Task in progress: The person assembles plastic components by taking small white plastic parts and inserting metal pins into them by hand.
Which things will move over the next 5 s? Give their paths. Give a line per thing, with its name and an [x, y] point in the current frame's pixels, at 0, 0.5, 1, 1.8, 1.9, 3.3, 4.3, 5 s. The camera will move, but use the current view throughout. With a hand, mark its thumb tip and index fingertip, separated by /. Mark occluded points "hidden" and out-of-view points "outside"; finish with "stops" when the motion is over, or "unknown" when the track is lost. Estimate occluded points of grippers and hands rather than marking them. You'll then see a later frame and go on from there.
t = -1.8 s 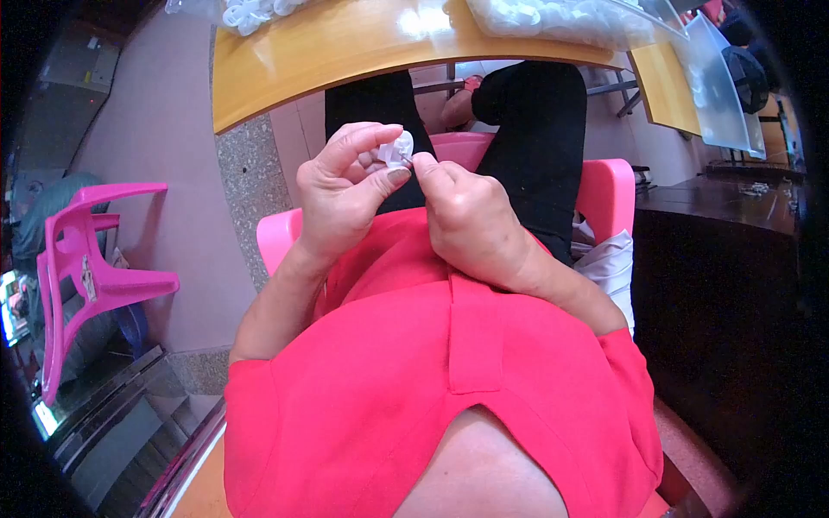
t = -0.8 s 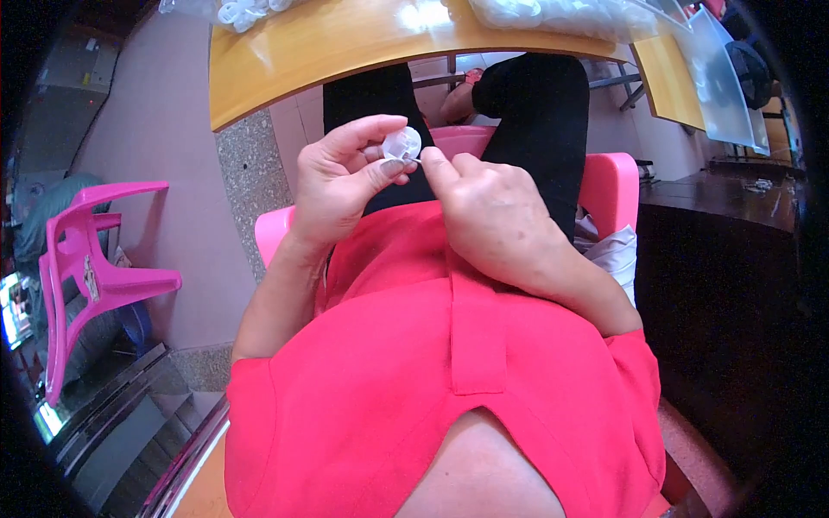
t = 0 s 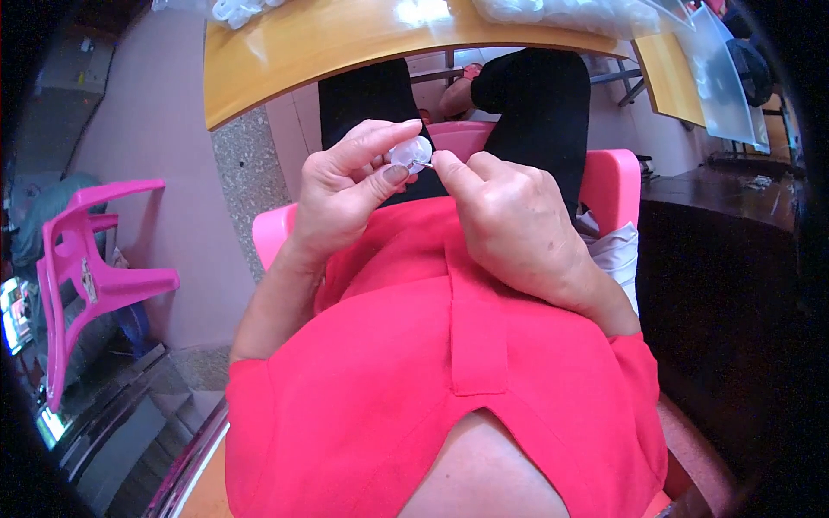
small round white plastic part: [411, 154] [398, 149] [396, 146] hidden hidden hidden hidden hidden
thin metal pick tool: [426, 164] [423, 157] [414, 146] [469, 113] [473, 114] [468, 127] hidden [468, 137]
left hand: [408, 172]/[416, 129] [385, 155]/[403, 119] [389, 158]/[400, 125] outside outside [381, 289]/[388, 246] [374, 303]/[392, 248] [370, 308]/[390, 252]
right hand: [463, 196]/[461, 178] [461, 194]/[459, 174] [443, 184]/[450, 171] [499, 148]/[491, 139] [499, 148]/[489, 137] [490, 159]/[480, 150] [492, 153]/[485, 149] [489, 163]/[479, 155]

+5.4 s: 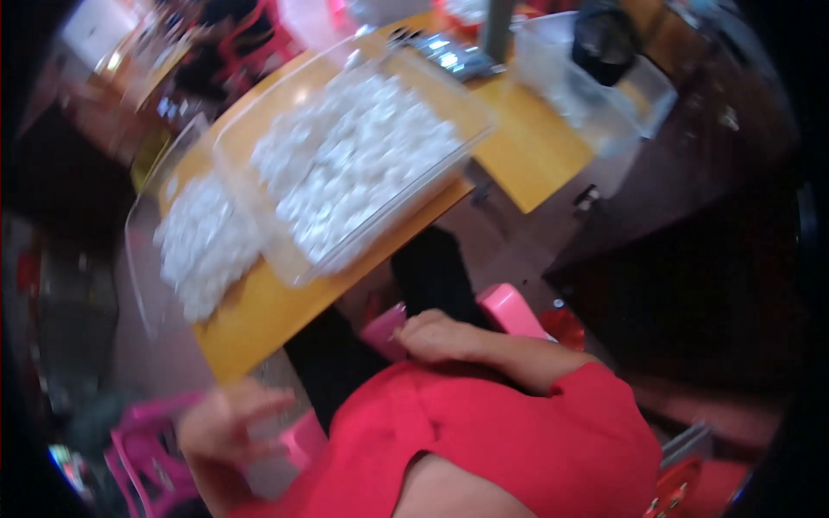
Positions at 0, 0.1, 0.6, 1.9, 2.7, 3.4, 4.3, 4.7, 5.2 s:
small round white plastic part: hidden hidden hidden [585, 438] [456, 401] [361, 373] [363, 369] stops
thin metal pick tool: [392, 337] [394, 337] [391, 339] [397, 329] [461, 315] hidden hidden hidden [501, 113]
clear plastic bag of metal pins: [453, 56] [453, 56] [453, 56] [453, 56] [453, 56] [436, 54] [454, 53] [446, 62] [457, 74]
left hand: [286, 452]/[291, 413] [272, 397]/[270, 355] [327, 178]/[329, 165] [545, 458]/[540, 451] [443, 407]/[441, 404] [355, 372]/[356, 376] [358, 369]/[358, 373] [358, 370]/[357, 374] [359, 364]/[359, 366]
right hand: [408, 346]/[406, 342] [411, 342]/[407, 337] [414, 344]/[408, 338] [412, 343]/[410, 343] [478, 324]/[470, 315] [440, 83]/[454, 65] [483, 62]/[478, 60] [471, 74]/[477, 64] [511, 133]/[508, 126]

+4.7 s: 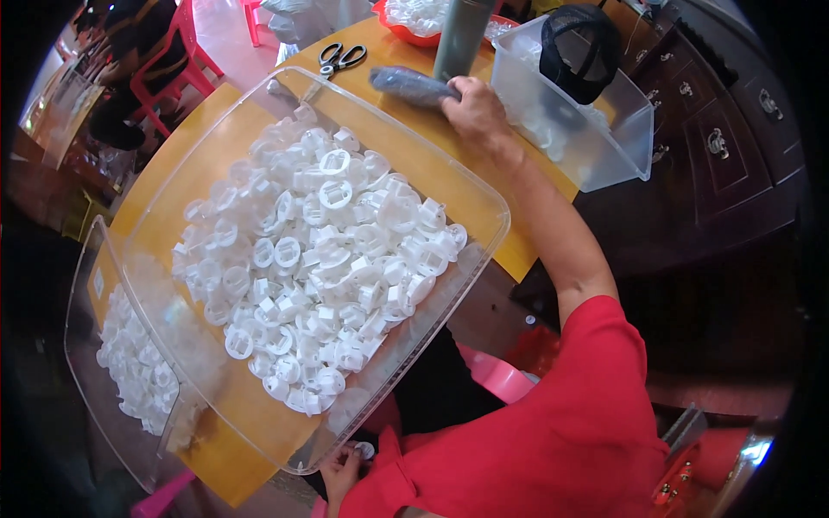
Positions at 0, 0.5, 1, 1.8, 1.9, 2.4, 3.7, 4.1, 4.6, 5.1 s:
small round white plastic part: [365, 451] [365, 448] [377, 466] [355, 469] [359, 467] [359, 468] [335, 471] [338, 467] [323, 464] [322, 463]
thin metal pick tool: hidden [491, 158] [410, 429] hidden hidden hidden [326, 451] [327, 443] [318, 438] hidden
clear plastic bag of metal pins: [414, 87] [429, 102] stops
left hand: [359, 453]/[360, 457] [360, 449]/[360, 450] [370, 467]/[371, 456] [350, 473]/[344, 459] [353, 473]/[348, 459] [355, 474]/[349, 455] [337, 482]/[324, 457] [337, 476]/[326, 452] [325, 474]/[310, 450] [326, 474]/[309, 450]
right hand: [447, 102]/[452, 87] [505, 185]/[499, 173] [434, 437]/[422, 436] [374, 472]/[378, 467] [377, 470]/[380, 465] [374, 469]/[376, 467] [344, 469]/[339, 464] [346, 465]/[341, 461] [339, 458]/[327, 443] [352, 461]/[323, 444]

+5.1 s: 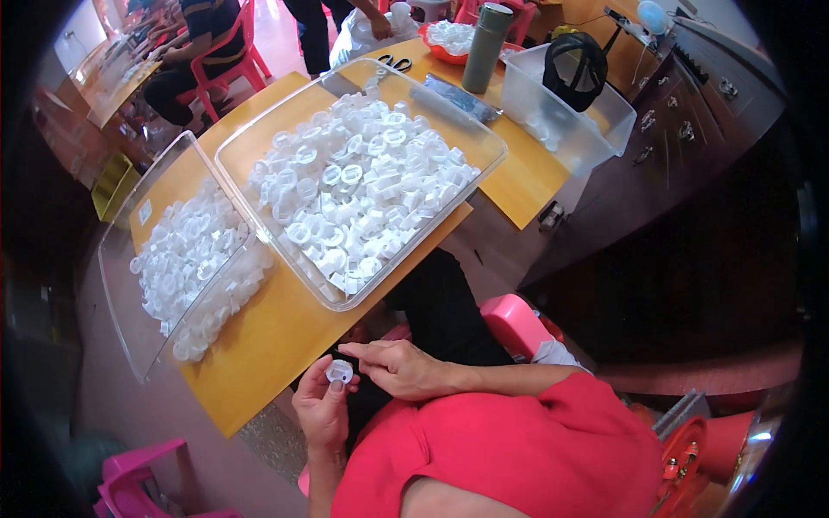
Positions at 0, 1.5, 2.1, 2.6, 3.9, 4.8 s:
small round white plastic part: [339, 373] [335, 378] [336, 380] [339, 373] [351, 380] [359, 383]
left hand: [341, 384]/[329, 358] [343, 394]/[324, 367] [343, 393]/[328, 372] [331, 384]/[328, 362] [351, 388]/[339, 372] [353, 391]/[354, 372]
right hand: [370, 368]/[346, 349] [381, 380]/[351, 369] [379, 381]/[350, 371] [382, 374]/[353, 362] [375, 382]/[366, 370] [366, 378]/[372, 378]

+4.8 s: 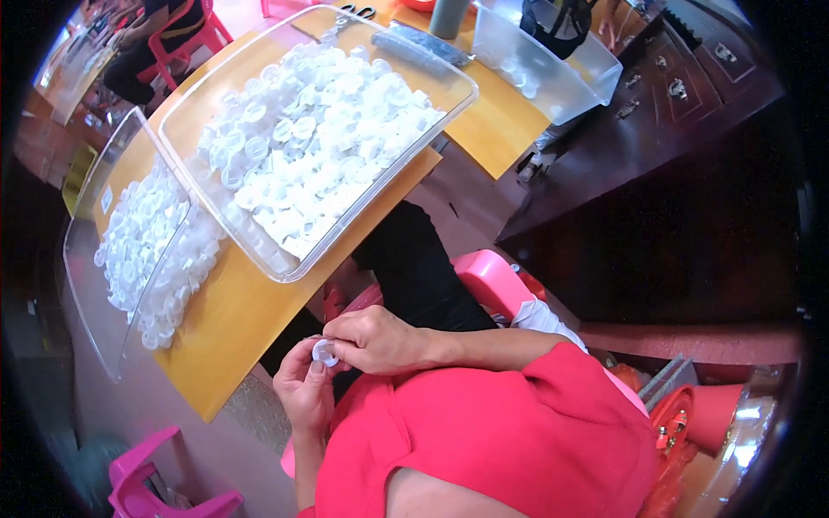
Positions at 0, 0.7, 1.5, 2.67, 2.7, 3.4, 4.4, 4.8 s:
small round white plastic part: [325, 352] [336, 340] [351, 346] stops
clear plastic bag of metal pins: [421, 47] [421, 47] [441, 50] [522, 132] [522, 133] [519, 129] [471, 69] [466, 66]
left hand: [320, 361]/[319, 340] [331, 346]/[331, 332] [349, 352]/[347, 340] [347, 348]/[347, 334] [347, 348]/[347, 334] [349, 347]/[348, 333] [345, 342]/[347, 329] [349, 348]/[351, 333]
right hand: [331, 346]/[338, 346] [494, 168]/[497, 169] [457, 59]/[456, 55] [560, 136]/[537, 122] [560, 136]/[537, 122] [559, 133]/[536, 119] [482, 93]/[489, 68] [475, 110]/[482, 90]

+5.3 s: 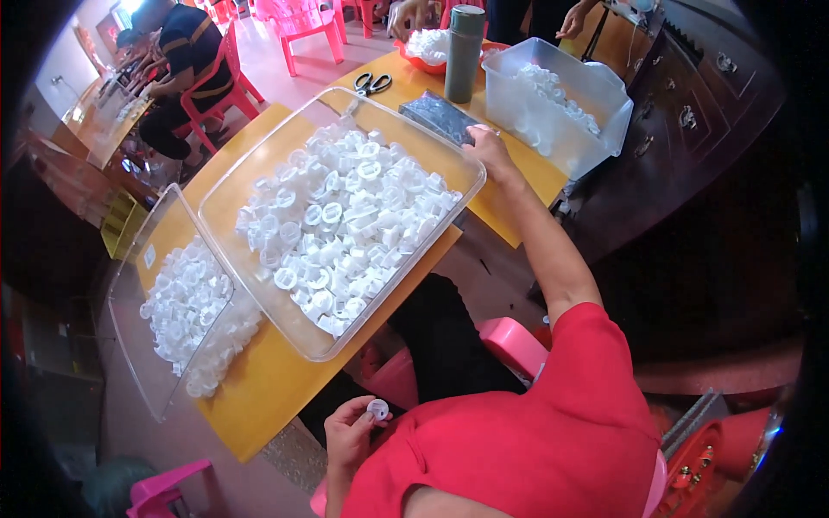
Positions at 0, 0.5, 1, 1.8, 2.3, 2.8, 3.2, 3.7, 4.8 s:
small round white plastic part: [377, 411] [371, 414] [347, 425] [322, 413] [323, 408] [329, 408] [331, 405] [332, 406] [340, 409]
thin metal pick tool: hidden [510, 168] [385, 394] [337, 407] [332, 401] [339, 404] [340, 400] [339, 402] [348, 403]
left hand: [374, 416]/[375, 401] [366, 420]/[369, 402] [340, 434]/[341, 415] [322, 426]/[314, 404] [315, 416]/[315, 396] [320, 414]/[319, 394] [325, 412]/[323, 393] [324, 413]/[324, 394] [337, 412]/[334, 396]
right hand: [469, 144]/[469, 133] [516, 186]/[508, 189] [414, 399]/[381, 396] [368, 410]/[335, 401] [363, 406]/[331, 398] [368, 408]/[336, 399] [368, 402]/[338, 396] [367, 405]/[342, 397] [373, 410]/[356, 396]

